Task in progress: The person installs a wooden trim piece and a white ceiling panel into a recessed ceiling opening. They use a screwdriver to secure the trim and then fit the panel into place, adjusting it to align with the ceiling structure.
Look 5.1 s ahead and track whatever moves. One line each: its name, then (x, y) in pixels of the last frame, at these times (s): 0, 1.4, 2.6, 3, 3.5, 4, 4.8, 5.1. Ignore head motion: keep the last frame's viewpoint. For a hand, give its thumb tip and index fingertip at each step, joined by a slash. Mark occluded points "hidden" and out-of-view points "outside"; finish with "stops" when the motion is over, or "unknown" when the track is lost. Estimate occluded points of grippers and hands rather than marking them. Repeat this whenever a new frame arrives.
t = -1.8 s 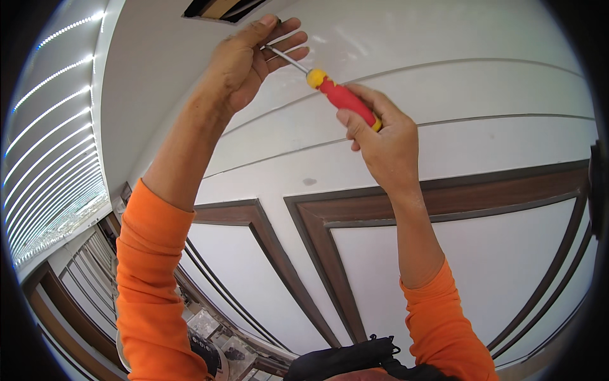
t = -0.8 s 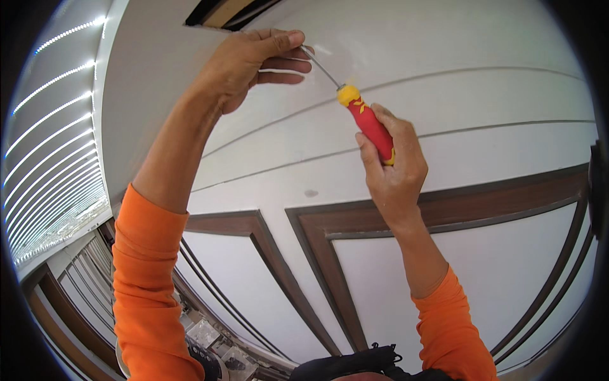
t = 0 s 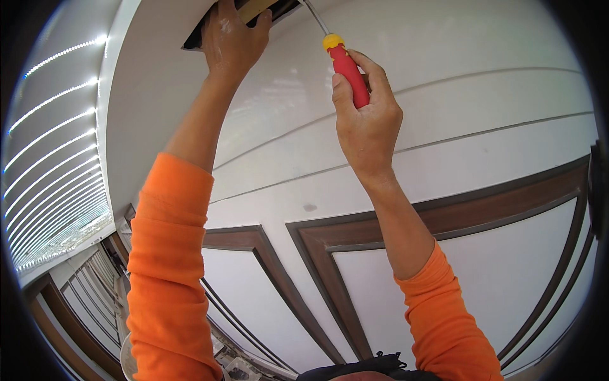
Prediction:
red and yellow screwdriver: (339, 55) (350, 47) (346, 44) (349, 37) (346, 39) (351, 30) (341, 38) (344, 35)
left hand: (261, 14)/outside outside (286, 2)/outside (285, 1)/outside outside (291, 1)/outside (290, 0)/outside outside
right hand: (339, 76)/(351, 55) (349, 72)/(362, 51) (345, 70)/(357, 47) (353, 56)/(358, 35) (340, 59)/(358, 51) (353, 44)/(363, 36) (348, 59)/(351, 51) (347, 49)/(360, 36)

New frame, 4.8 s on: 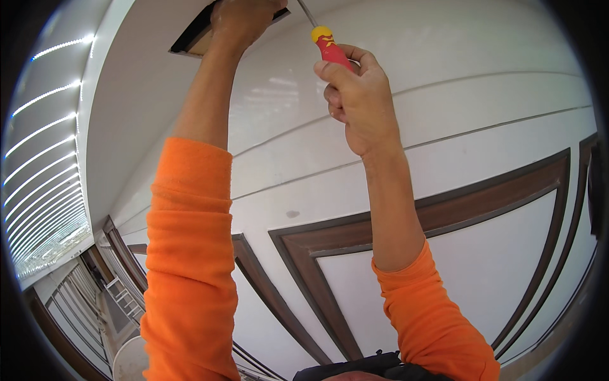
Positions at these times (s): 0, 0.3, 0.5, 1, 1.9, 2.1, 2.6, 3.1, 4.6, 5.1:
left hand: (277, 7)/(274, 5) (272, 5)/(274, 3) (272, 8)/(275, 6) (278, 4)/outside (279, 5)/(280, 2) (278, 1)/outside (279, 4)/(273, 0) (283, 2)/outside outside outside
right hand: (333, 66)/(336, 58) (333, 56)/(346, 44) (330, 58)/(326, 62) (337, 60)/(341, 54) (336, 62)/(340, 66) (332, 63)/(346, 63) (338, 59)/(324, 63) (347, 57)/(347, 57) (313, 54)/(321, 57) (327, 54)/(328, 56)

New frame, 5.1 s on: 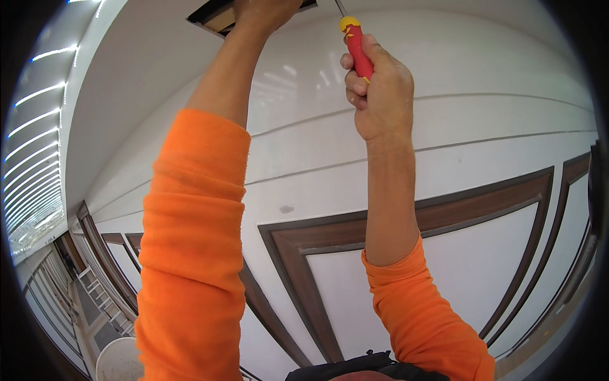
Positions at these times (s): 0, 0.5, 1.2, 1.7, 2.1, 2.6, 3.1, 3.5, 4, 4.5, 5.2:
right hand: (352, 51)/(349, 53) (360, 50)/(357, 48) (345, 52)/(361, 44) (360, 40)/(352, 41) (354, 40)/(339, 40) (365, 38)/(350, 38) (356, 43)/(349, 40) (361, 32)/(339, 34) (353, 42)/(348, 40) (363, 32)/(348, 33) (351, 50)/(367, 25)

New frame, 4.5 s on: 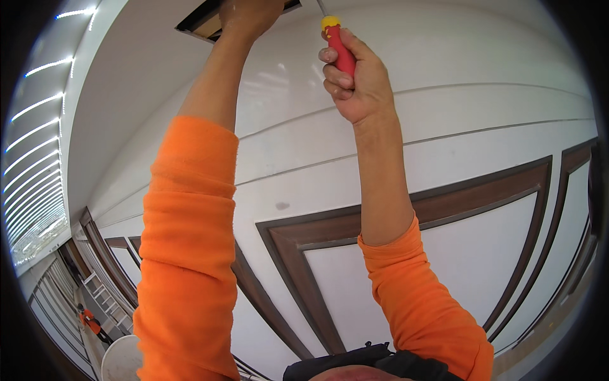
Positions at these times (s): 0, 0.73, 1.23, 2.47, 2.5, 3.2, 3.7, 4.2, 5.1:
right hand: (344, 31)/(330, 33) (334, 49)/(349, 24) (334, 36)/(340, 23) (332, 34)/(317, 32) (335, 32)/(318, 31) (325, 38)/(319, 41) (326, 26)/(308, 35) (322, 38)/(333, 40) (318, 31)/(327, 26)

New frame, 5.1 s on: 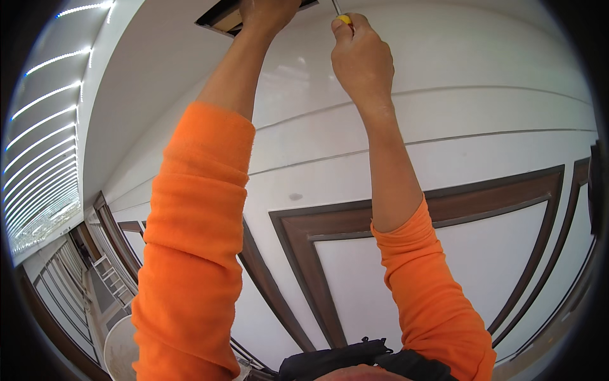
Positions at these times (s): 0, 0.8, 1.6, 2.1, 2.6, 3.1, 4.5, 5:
red and yellow screwdriver: (345, 23) (342, 19) (377, 83) (376, 196) (319, 312) (314, 312) (309, 364) (283, 310)
left hand: outside outside outside (298, 11)/outside (130, 285)/(132, 284) (150, 357)/(152, 355) (166, 351)/(177, 357) (118, 302)/(119, 301)
right hand: (336, 27)/(345, 22) (338, 22)/(345, 4) (374, 71)/(362, 65) (363, 196)/(361, 179) (312, 315)/(309, 309) (308, 317)/(306, 313) (310, 369)/(305, 371) (284, 319)/(272, 301)

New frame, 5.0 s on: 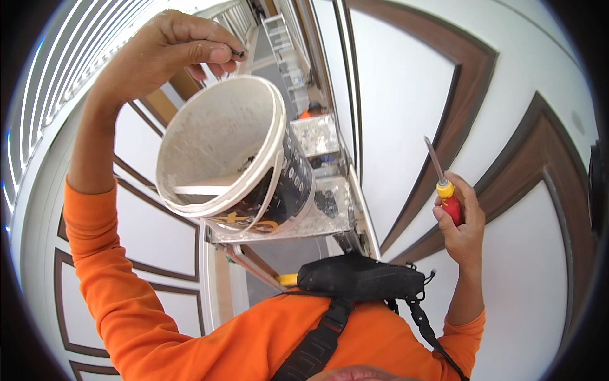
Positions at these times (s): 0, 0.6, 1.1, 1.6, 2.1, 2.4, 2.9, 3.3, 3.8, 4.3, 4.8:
red and yellow screwdriver: (448, 198) (433, 114) (428, 105) hidden hidden hidden hidden hidden hidden hidden hidden
small black screw: (240, 54) (288, 3) (302, 5) hidden hidden hidden hidden hidden hidden hidden hidden
left hand: (229, 56)/(236, 55) outside/(272, 24) outside/(283, 14) unknown
right hand: (438, 208)/(449, 177) (416, 135)/(433, 72) (418, 123)/(434, 64) unknown

